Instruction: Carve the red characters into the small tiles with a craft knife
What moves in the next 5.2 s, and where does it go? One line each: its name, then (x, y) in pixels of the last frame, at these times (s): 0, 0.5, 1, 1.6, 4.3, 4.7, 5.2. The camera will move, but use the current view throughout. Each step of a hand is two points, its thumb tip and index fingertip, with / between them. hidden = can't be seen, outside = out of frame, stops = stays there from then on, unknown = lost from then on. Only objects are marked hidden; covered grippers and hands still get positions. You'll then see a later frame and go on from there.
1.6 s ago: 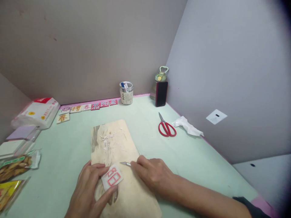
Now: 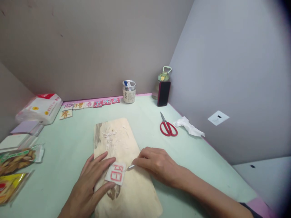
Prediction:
small white tile with red character 阳: (116, 173) (116, 173) (116, 173) (116, 173) (118, 184) (116, 181) (97, 166)
metal craft knife: (132, 167) (132, 166) (132, 167) (133, 174) (131, 169) (129, 171) (129, 193)
right hand: (140, 162)/(134, 164) (138, 162)/(140, 167) (139, 162)/(141, 168) (143, 167)/(143, 173) (118, 186)/(137, 182) (128, 176)/(135, 180) (133, 198)/(132, 213)

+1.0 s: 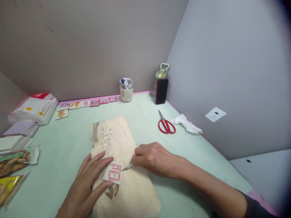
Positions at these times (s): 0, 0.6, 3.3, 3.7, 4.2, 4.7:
small white tile with red character 阳: (114, 173) (114, 172) (115, 183) (114, 180) (94, 166) (100, 168)
metal craft knife: (130, 166) (131, 173) (129, 168) (127, 170) (126, 192) (138, 149)
right hand: (137, 160)/(139, 166) (141, 166)/(141, 171) (116, 185)/(134, 181) (126, 175)/(133, 179) (130, 197)/(130, 212) (130, 150)/(123, 159)

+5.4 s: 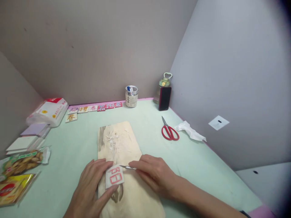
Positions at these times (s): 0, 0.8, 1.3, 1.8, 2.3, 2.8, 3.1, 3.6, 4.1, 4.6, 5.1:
metal craft knife: (130, 168) (128, 169) (128, 168) (126, 167) (127, 168) (126, 167) (127, 169) (128, 163) (129, 169) (126, 168) (123, 168)
right hand: (139, 170)/(130, 167) (140, 176)/(134, 176) (139, 175)/(131, 174) (137, 175)/(130, 173) (139, 175)/(130, 174) (137, 175)/(129, 172) (139, 176)/(133, 175) (137, 169)/(129, 168) (137, 171)/(129, 172) (136, 171)/(136, 178) (132, 177)/(130, 181)

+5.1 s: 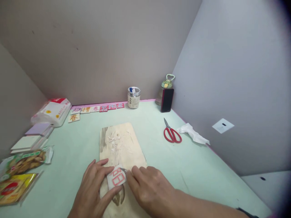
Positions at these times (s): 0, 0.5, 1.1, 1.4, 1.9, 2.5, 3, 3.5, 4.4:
small white tile with red character 阳: (117, 177) (117, 177) (117, 178) (116, 178) (112, 175) (109, 172) (111, 177) (108, 174) (110, 173)
metal craft knife: (125, 170) (124, 170) (127, 169) (131, 170) (135, 164) (135, 168) (139, 158) (127, 170) (125, 172)
left hand: (117, 184)/(114, 171) (116, 184)/(113, 171) (114, 183)/(109, 168) (111, 185)/(110, 167) (108, 183)/(108, 166) (103, 173)/(107, 162) (105, 178)/(108, 164) (109, 181)/(106, 163) (109, 179)/(107, 164)
right hand: (134, 180)/(132, 184) (131, 182)/(129, 184) (138, 175)/(133, 175) (139, 173)/(132, 174) (143, 168)/(133, 168) (139, 173)/(136, 173) (137, 159)/(137, 164) (138, 172)/(131, 170) (138, 176)/(129, 175)

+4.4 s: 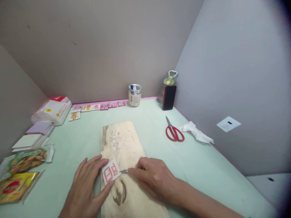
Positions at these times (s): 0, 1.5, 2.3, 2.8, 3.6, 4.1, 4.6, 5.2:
metal craft knife: (126, 171) (124, 168) (124, 168) (123, 167) (123, 167) (123, 166) (120, 159) (121, 163)
right hand: (139, 175)/(130, 175) (139, 174)/(128, 171) (135, 173)/(131, 175) (133, 171)/(130, 173) (134, 170)/(129, 171) (132, 171)/(129, 174) (132, 167)/(128, 169) (132, 169)/(130, 174)

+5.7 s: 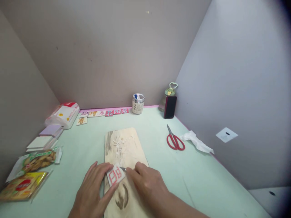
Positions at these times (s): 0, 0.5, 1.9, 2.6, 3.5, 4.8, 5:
right hand: (134, 174)/(131, 176) (134, 176)/(130, 176) (138, 181)/(132, 181) (137, 183)/(131, 179) (134, 177)/(131, 180) (130, 174)/(128, 177) (130, 174)/(129, 177)

